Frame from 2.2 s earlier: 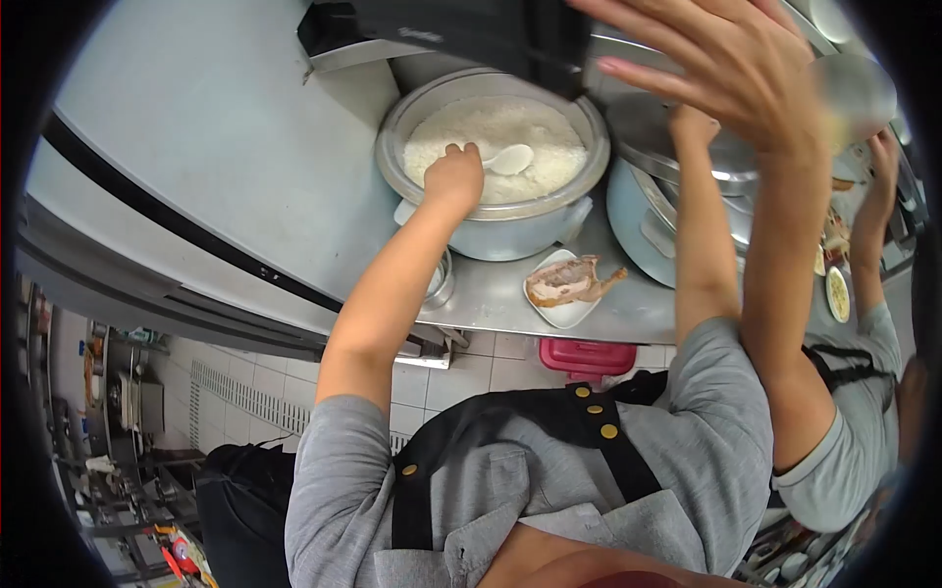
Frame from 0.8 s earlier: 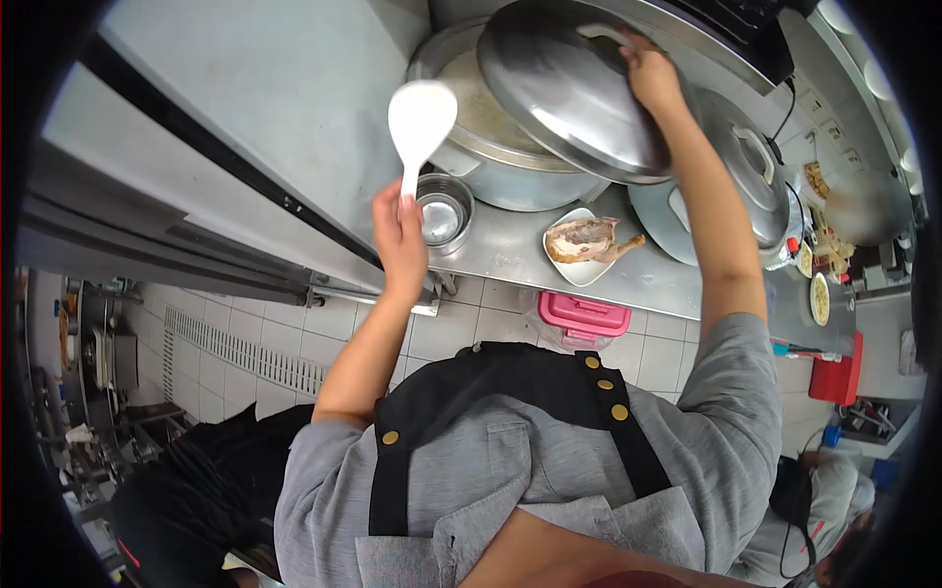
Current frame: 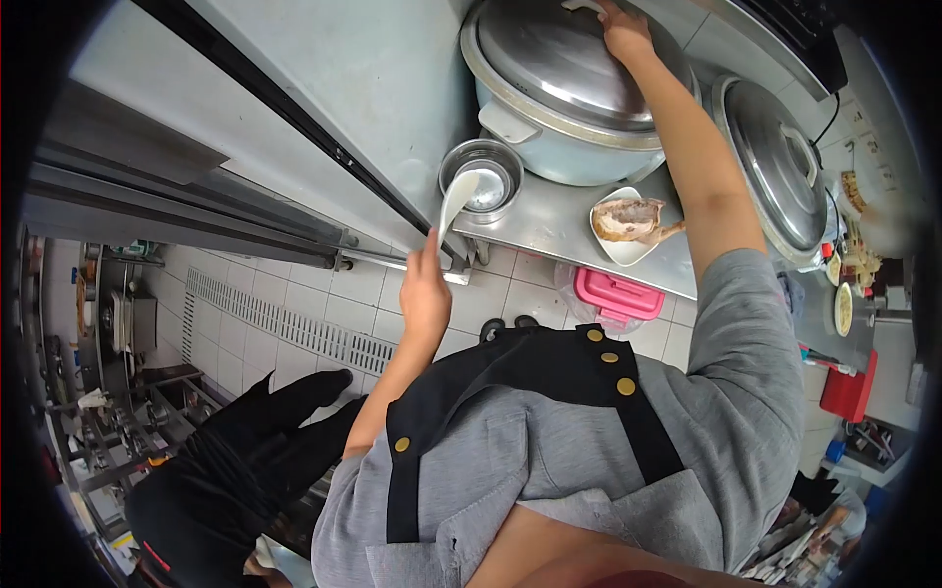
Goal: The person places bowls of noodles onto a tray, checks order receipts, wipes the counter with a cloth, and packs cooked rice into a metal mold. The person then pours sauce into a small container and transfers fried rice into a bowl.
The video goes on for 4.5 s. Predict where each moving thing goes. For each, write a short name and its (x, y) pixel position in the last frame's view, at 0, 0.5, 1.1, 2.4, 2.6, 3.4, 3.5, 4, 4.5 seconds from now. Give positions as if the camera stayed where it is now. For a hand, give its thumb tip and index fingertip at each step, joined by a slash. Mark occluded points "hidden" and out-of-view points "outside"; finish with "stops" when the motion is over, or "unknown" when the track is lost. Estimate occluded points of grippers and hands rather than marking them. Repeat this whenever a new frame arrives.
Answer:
white rice paddle: (456, 201) (487, 171) (545, 208) hidden hidden hidden hidden hidden hidden
steel rice cooker lid: (577, 59) (593, 45) stops
large round bowl of fried rice: (843, 309) (843, 309) (843, 309) (843, 309) (843, 309) (838, 306) (841, 310) (844, 329) (853, 333)
left hand: (434, 261)/(429, 234) (477, 199)/(477, 165) (336, 199)/(259, 208) (806, 315)/(807, 308) (821, 320)/(818, 313) (836, 308)/(835, 292) (840, 312)/(839, 296) (849, 334)/(844, 320) (863, 332)/(859, 331)
right hand: (603, 17)/(599, 1) (676, 222)/(691, 197) (625, 426)/(621, 433) (789, 388)/(786, 386) (822, 365)/(820, 364) (866, 338)/(863, 332) (869, 338)/(866, 334) (873, 326)/(872, 328) (875, 293)/(875, 290)

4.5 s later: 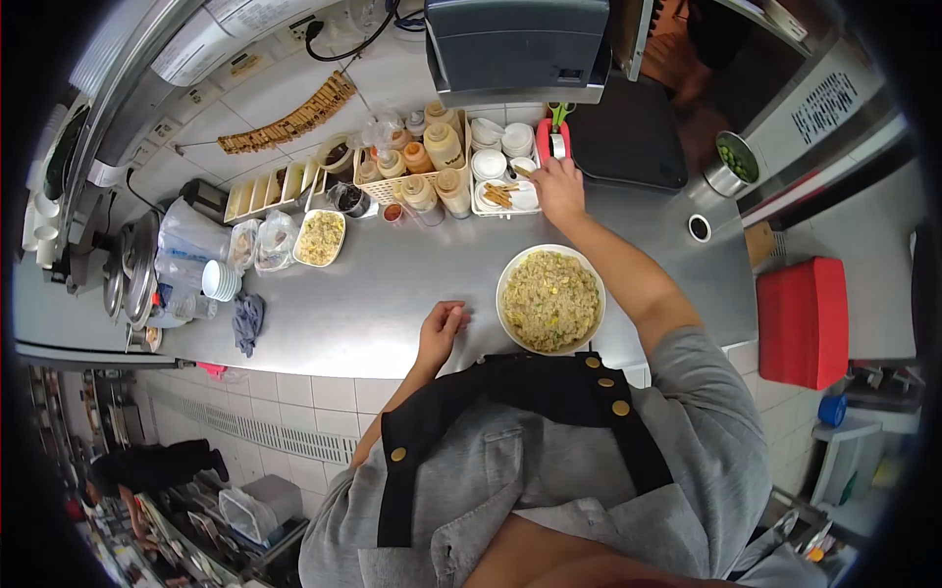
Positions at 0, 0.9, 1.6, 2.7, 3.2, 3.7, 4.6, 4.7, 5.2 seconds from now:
small white sauce cup: hidden (562, 181) (594, 264) (541, 274) (554, 272) (569, 269) (704, 261) (707, 260) (713, 253)
squeeze bottle of brown sauce: (417, 123) hidden (358, 130) (468, 256) (488, 242) (496, 237) (476, 224) (454, 207) (373, 115)
left hand: (460, 309)/(465, 308) (429, 126)/(441, 100) (349, 154)/(337, 116) (445, 269)/(478, 237) (486, 240)/(510, 232) (488, 233)/(518, 225) (514, 242)/(491, 208) (494, 216)/(467, 189) (410, 104)/(384, 99)
right hand: (539, 185)/(537, 177) (577, 164)/(550, 162) (599, 258)/(603, 250) (530, 303)/(552, 251) (542, 301)/(566, 250) (559, 296)/(584, 249) (693, 263)/(721, 259) (697, 260)/(724, 258) (709, 264)/(743, 262)

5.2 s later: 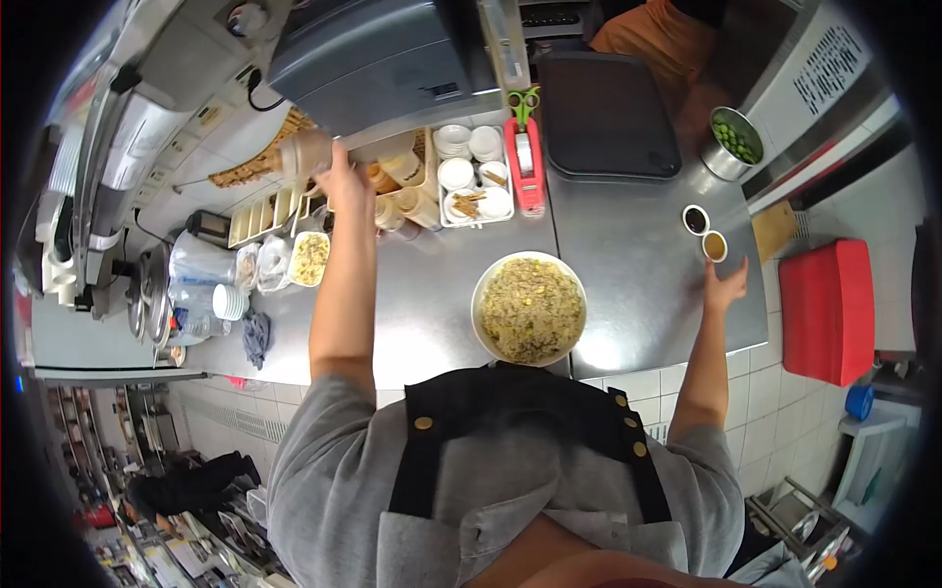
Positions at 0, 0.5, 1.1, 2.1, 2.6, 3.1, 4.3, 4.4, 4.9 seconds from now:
large round bowl of fried rice: (528, 309) (528, 309) (501, 301) (448, 299) (448, 299) (448, 299) (419, 302) (400, 305) (368, 303)
squeeze bottle of brown sauce: (316, 151) (345, 149) (372, 147) stops
left hand: (340, 139)/(320, 136) (383, 94)/(381, 90) (335, 151)/(321, 139) (147, 189)/(139, 173) (111, 255)/(127, 229) (130, 260)/(126, 258) (125, 266)/(118, 266) stops
right hand: (706, 261)/(746, 257) (659, 346)/(660, 342) (547, 322)/(554, 301) (557, 330)/(568, 316) (564, 331)/(570, 321) (550, 321)/(555, 313) (467, 314)/(473, 287) (445, 317)/(453, 290) (510, 296)/(509, 290)

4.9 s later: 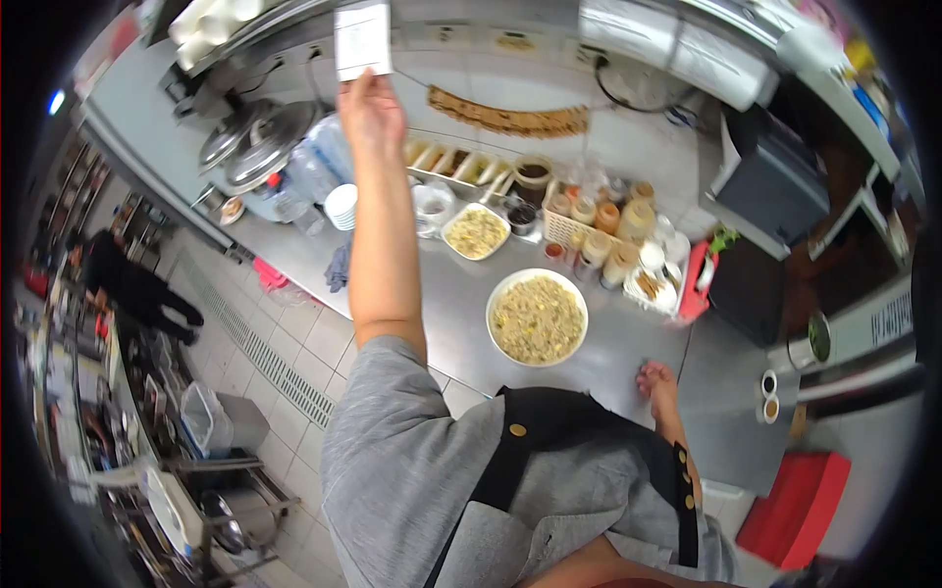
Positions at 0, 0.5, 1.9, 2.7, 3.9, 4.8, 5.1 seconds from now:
square dish of fried rice: (475, 232) (475, 232) (354, 490) (216, 431) (208, 254) (209, 226) (213, 228)
white paper takeaway bowl: hidden hidden hidden hidden (179, 27) outside outside
small printed order receipt: (362, 41) hidden (385, 14) stops
left hand: (364, 73)/(351, 65) (441, 209)/(440, 214) (378, 505)/(363, 497) (240, 451)/(233, 447) (215, 276)/(213, 275) (211, 247)/(210, 245) (215, 248)/(214, 247)
right hand: (645, 373)/(643, 367) (668, 393)/(668, 388) (460, 357)/(457, 356) (228, 386)/(227, 388) (168, 19)/(168, 13) (218, 11)/outside outside

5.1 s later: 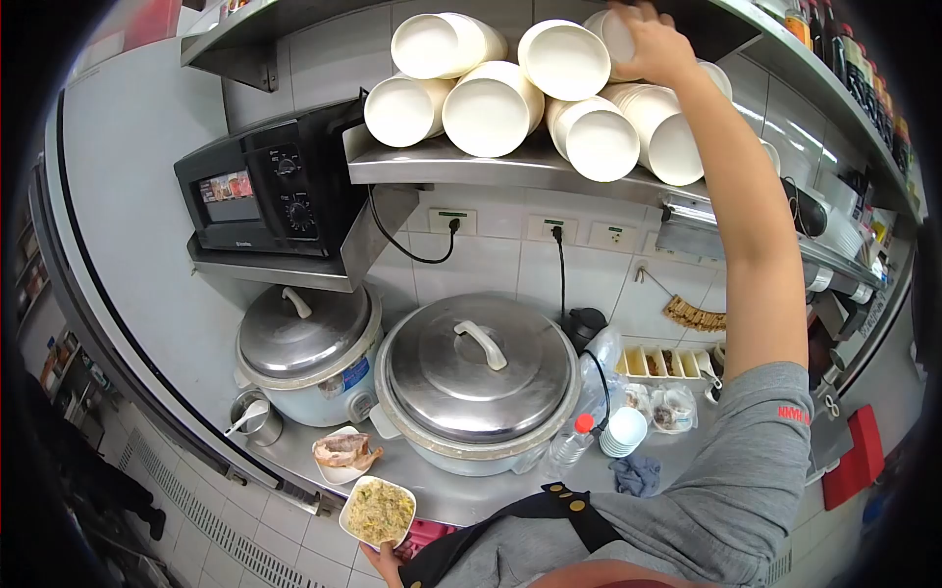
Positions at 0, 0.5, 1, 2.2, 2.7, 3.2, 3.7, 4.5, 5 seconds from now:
square dish of fried rice: (377, 513) (384, 512) (474, 504) (758, 450) (759, 448) (770, 435) (763, 429) (711, 446) (707, 445)
white paper takeaway bowl: (614, 41) (725, 280) (736, 433) (725, 458) stops
white plastic serving spoon: hidden hidden hidden (717, 366) (717, 366) (720, 359) (726, 373) (741, 426) (712, 446)
left hand: (387, 542)/(358, 534) (389, 541)/(364, 527) (457, 530)/(442, 503) (748, 439)/(750, 434) (757, 428)/(758, 434) (721, 379)/(719, 363) (719, 392)/(709, 392) (727, 447)/(728, 435) (705, 468)/(702, 455)
right hand: (626, 68)/(612, 0) (711, 68)/(758, 17) (725, 446)/(759, 440) (786, 445)/(768, 451) (773, 435)/(763, 436) (788, 440)/(779, 439) (780, 438)/(772, 434) (731, 451)/(724, 443) (725, 453)/(720, 443)

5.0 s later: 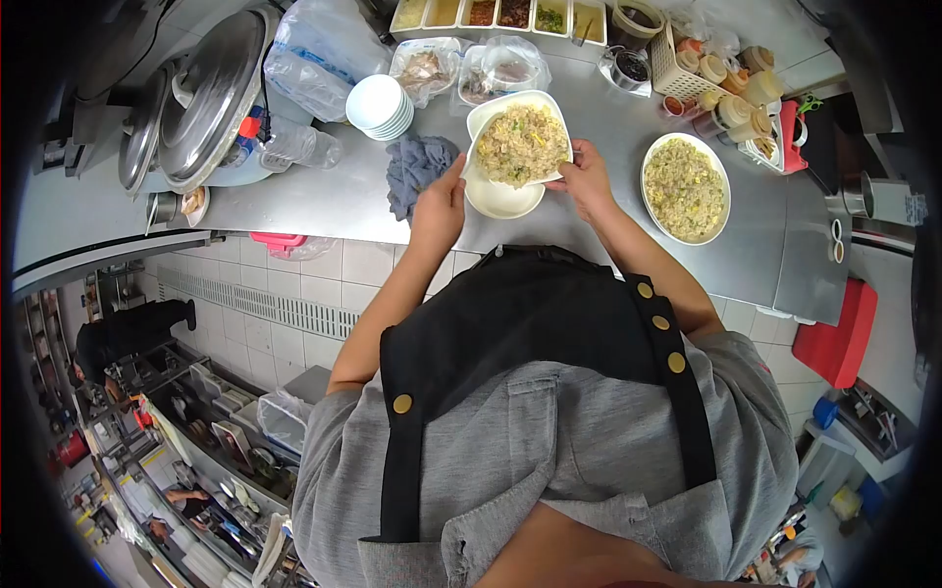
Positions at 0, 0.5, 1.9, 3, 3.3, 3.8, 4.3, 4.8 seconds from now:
square dish of fried rice: (520, 140) (521, 118) (515, 116) (518, 93) (514, 94) (510, 99) (509, 108) (511, 96)
white plastic serving spoon: (475, 144) (483, 135) (473, 98) (525, 119) (518, 125) (516, 78) (498, 74) (467, 112)
left hand: (462, 181)/(465, 156) (470, 189)/(465, 162) (439, 119)/(447, 102) (487, 158)/(495, 134) (485, 160)/(494, 138) (478, 116)/(491, 93) (458, 109)/(471, 90) (448, 138)/(450, 127)
right hand: (557, 167)/(559, 145) (557, 147)/(563, 125) (556, 137)/(553, 118) (556, 123)/(561, 101) (550, 123)/(557, 101) stops

